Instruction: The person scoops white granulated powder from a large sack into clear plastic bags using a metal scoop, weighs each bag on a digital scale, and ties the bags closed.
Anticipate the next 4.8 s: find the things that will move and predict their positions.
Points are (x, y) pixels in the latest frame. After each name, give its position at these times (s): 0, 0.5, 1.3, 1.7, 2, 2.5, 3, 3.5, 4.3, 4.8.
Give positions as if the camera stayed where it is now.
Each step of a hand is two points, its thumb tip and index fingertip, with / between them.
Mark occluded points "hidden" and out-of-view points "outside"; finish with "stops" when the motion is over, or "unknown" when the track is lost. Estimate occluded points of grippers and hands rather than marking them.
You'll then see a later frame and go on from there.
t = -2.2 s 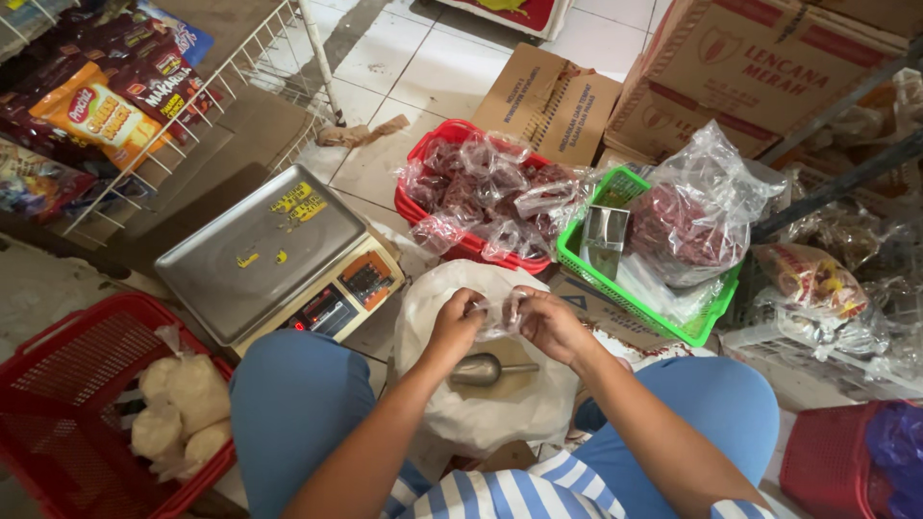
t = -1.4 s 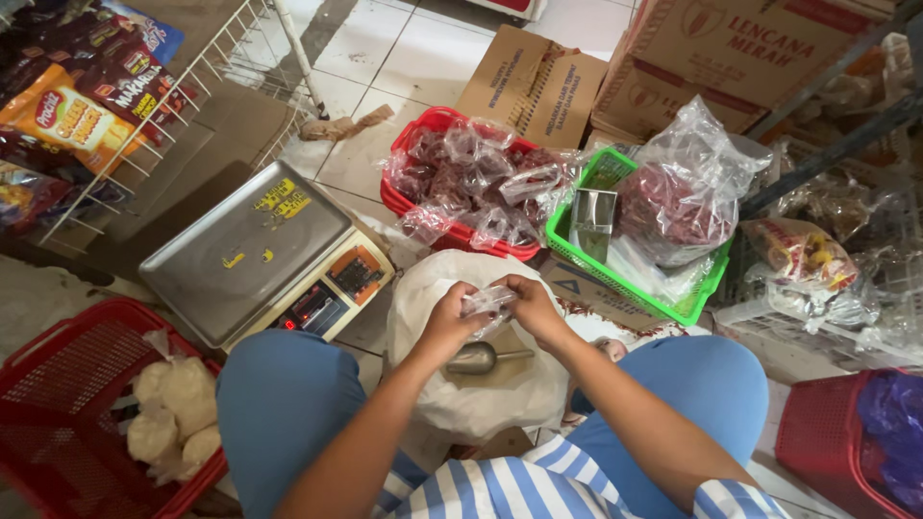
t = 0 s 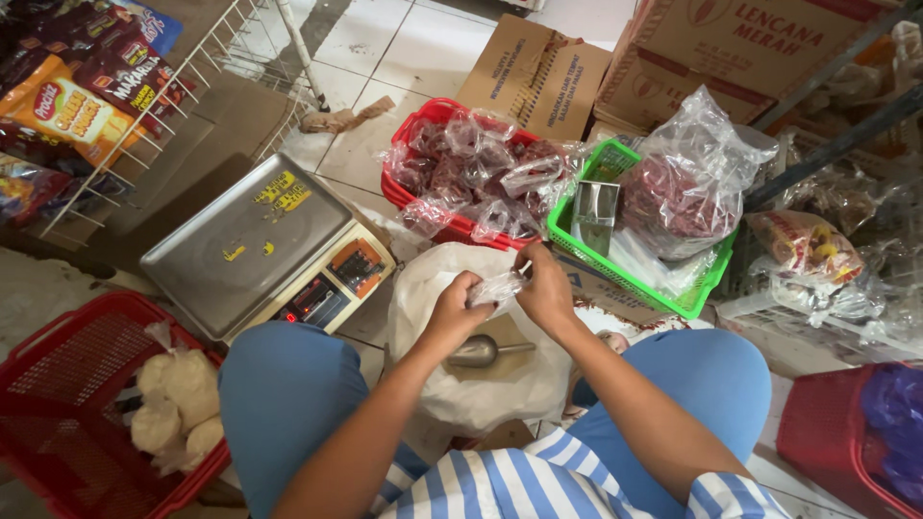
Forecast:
small clear plastic bag: (496, 290) (493, 298) (494, 288) (438, 273) (414, 288) (387, 310) (404, 306) (410, 309) (409, 312) (415, 305)
metal scoop: (476, 350) (476, 350) (476, 350) (476, 350) (464, 333) (464, 339) (469, 304) (474, 333) (459, 316) (455, 349)
left hand: (491, 306)/(486, 289) (486, 308)/(476, 292) (490, 301)/(489, 280) (428, 268)/(422, 261) (412, 284)/(398, 273) (379, 314)/(370, 300) (393, 312)/(387, 296) (400, 315)/(394, 300) (396, 320)/(393, 302) (402, 314)/(397, 298)
right hand: (516, 278)/(521, 263) (501, 300)/(507, 284) (502, 300)/(505, 265) (499, 305)/(482, 288) (473, 347)/(464, 330) (488, 343)/(494, 336) (485, 315)/(487, 308) (487, 350)/(483, 336) (462, 332)/(456, 316) (469, 358)/(453, 343)

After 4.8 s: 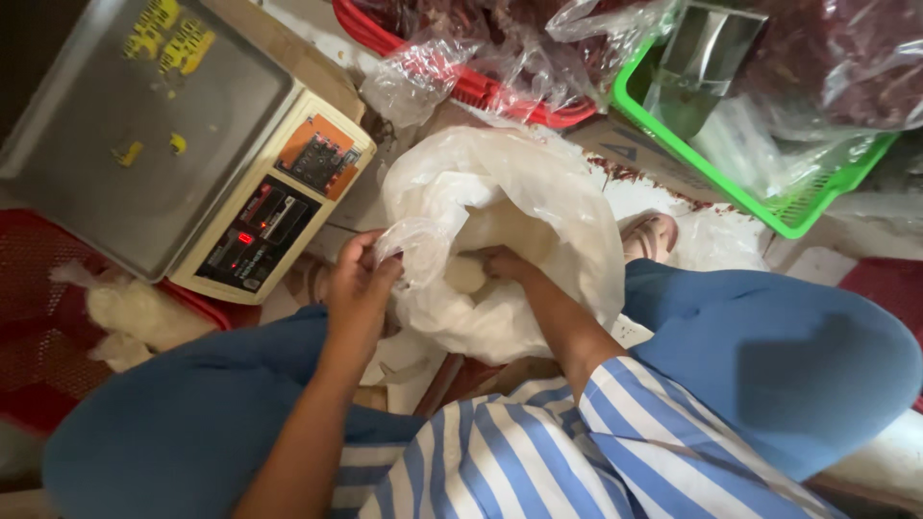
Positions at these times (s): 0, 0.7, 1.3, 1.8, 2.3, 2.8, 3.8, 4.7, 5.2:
small clear plastic bag: (412, 248) (445, 238) (500, 270) (516, 277) (482, 280) (382, 257) (341, 251) (376, 247) (450, 238)
metal scoop: (466, 272) (504, 275) (568, 308) (562, 320) (553, 307) (500, 282) hidden (469, 279) (498, 270)
left hand: (395, 263)/(387, 237) (441, 227)/(426, 210) (521, 256)/(513, 238) (525, 256)/(531, 253) (466, 237)/(477, 227) (385, 245)/(383, 218) (324, 255)/(327, 228) (360, 248)/(362, 219) (451, 193)/(453, 173)
right hand: (482, 273)/(462, 254) (536, 281)/(528, 274) (614, 299)/(606, 293) (596, 278)/(604, 260) (592, 267)/(623, 246) (532, 275)/(534, 271) (494, 207)/(502, 204) (488, 275)/(477, 268) (525, 285)/(517, 278)

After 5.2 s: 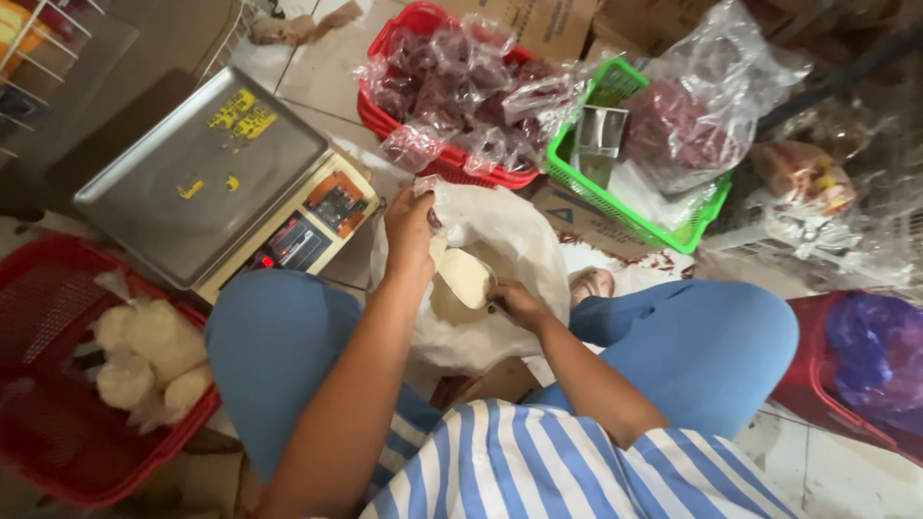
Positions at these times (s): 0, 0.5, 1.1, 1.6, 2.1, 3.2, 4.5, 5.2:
small clear plastic bag: (431, 231) (460, 233) (485, 259) (491, 268) (471, 277) (340, 228) (358, 237) (382, 235)
metal scoop: (466, 278) (505, 279) (537, 256) (521, 262) (497, 247) (474, 269) (439, 306) (450, 286)
left hand: (432, 195)/(433, 182) (459, 197)/(462, 193) (496, 229)/(503, 218) (499, 238)/(507, 235) (469, 231)/(478, 216) (328, 222)/(326, 200) (336, 240)/(331, 217) (371, 226)/(374, 205)
right hand: (488, 295)/(481, 290) (530, 299)/(528, 297) (574, 264)/(570, 267) (539, 244)/(551, 246) (528, 229)/(539, 220) (488, 280)/(496, 268) (454, 301)/(443, 287) (470, 285)/(464, 286)

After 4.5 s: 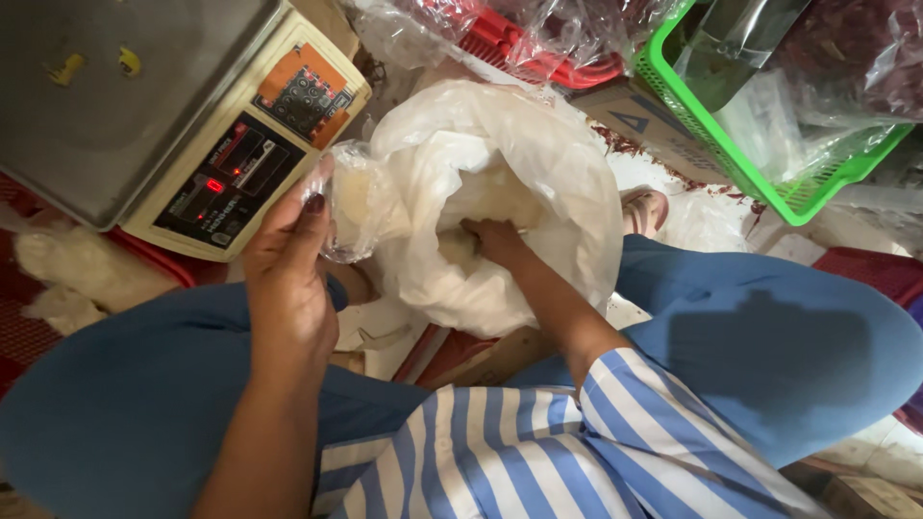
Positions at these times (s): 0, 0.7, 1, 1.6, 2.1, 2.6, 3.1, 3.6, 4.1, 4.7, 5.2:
small clear plastic bag: (358, 202) (397, 212) (445, 252) (494, 263) (525, 307) (500, 269) (430, 252) (319, 237) outside outside outside
metal scoop: (460, 247) (478, 229) (491, 241) (608, 255) (594, 260) (644, 291) (518, 297) (512, 291) stops
left hand: (320, 207)/(314, 161) (381, 180)/(388, 142) (439, 173)/(450, 135) (502, 194)/(519, 156) (540, 205)/(563, 180) (514, 187)/(529, 145) (438, 173)/(452, 139) (325, 198)/(341, 172) outside (34, 70)/(50, 66) (76, 68)/(74, 43)
right hand: (478, 242)/(467, 222) (504, 231)/(495, 231) (525, 248)/(517, 251) (680, 277)/(649, 260) (644, 233)/(674, 203) (695, 282)/(706, 260) (537, 261)/(549, 248) (368, 180)/(358, 186) outside (189, 35)/(168, 31) (240, 74)/(225, 68)

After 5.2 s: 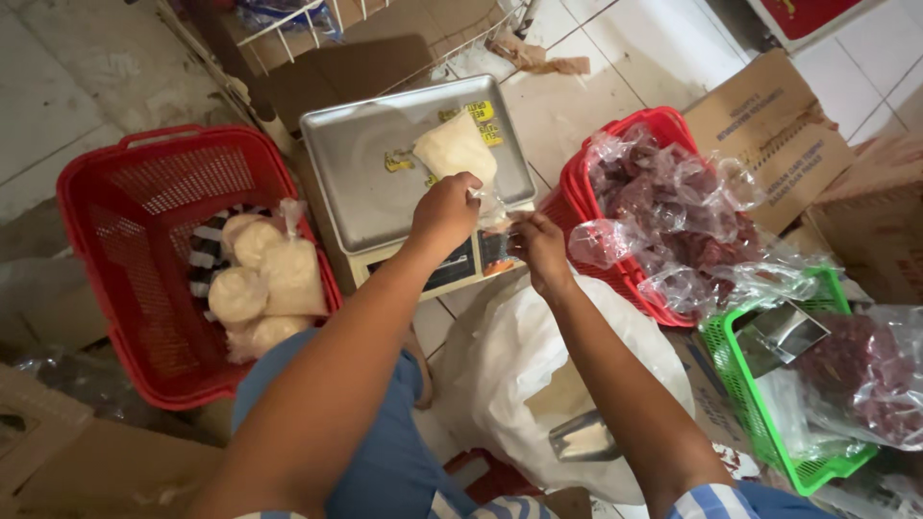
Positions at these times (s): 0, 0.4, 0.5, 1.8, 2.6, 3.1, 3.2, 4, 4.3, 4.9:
small clear plastic bag: (459, 156) (460, 164) (461, 164) (506, 187) (506, 187) (506, 187) (506, 187) (506, 187) (506, 187) (499, 200)
metal scoop: (586, 438) (586, 438) (586, 438) (582, 431) (634, 403) (595, 396) (591, 389) (531, 383) (560, 371) (640, 414)
left hand: (475, 198)/(478, 187) (488, 224)/(473, 187) (494, 229)/(472, 186) (555, 383)/(509, 323) (570, 376)/(557, 363) (544, 371)/(555, 326) (538, 366)/(548, 324) (534, 366)/(541, 323) (544, 366)/(543, 322) (522, 268)/(482, 241)
right hand: (518, 227)/(509, 219) (515, 244)/(519, 221) (514, 250)/(523, 225) (600, 421)/(605, 417) (651, 413)/(651, 410) (607, 405)/(609, 401) (602, 403)/(602, 399) (562, 385)/(558, 375) (578, 375)/(570, 360) (666, 432)/(650, 411)

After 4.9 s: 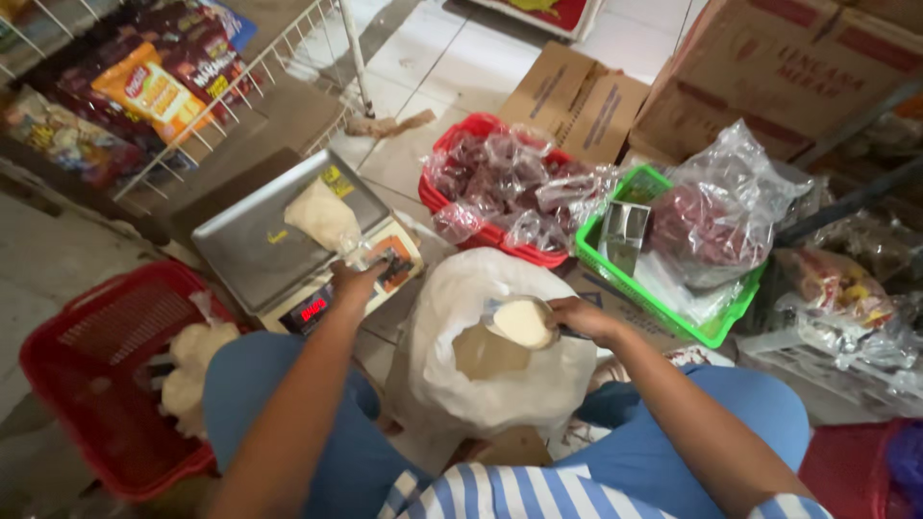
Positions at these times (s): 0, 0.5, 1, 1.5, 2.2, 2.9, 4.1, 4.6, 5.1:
small clear plastic bag: (326, 219) (321, 217) (325, 202) (424, 275) (509, 300) (508, 317) stops
metal scoop: (521, 321) (501, 322) (489, 306) (513, 290) (584, 315) (555, 321) (543, 307) stops
left hand: (389, 263)/(353, 260) (367, 257)/(341, 257) (334, 219)/(334, 217) (397, 243)/(402, 238) (494, 287)/(499, 291) (511, 307)/(513, 322) (507, 300)/(501, 322) stops
right hand: (549, 325)/(536, 317) (533, 320)/(522, 317) (519, 304)/(508, 301) (548, 291)/(537, 290) (619, 304)/(604, 302) (585, 309)/(587, 311) (581, 297)/(578, 294) stops

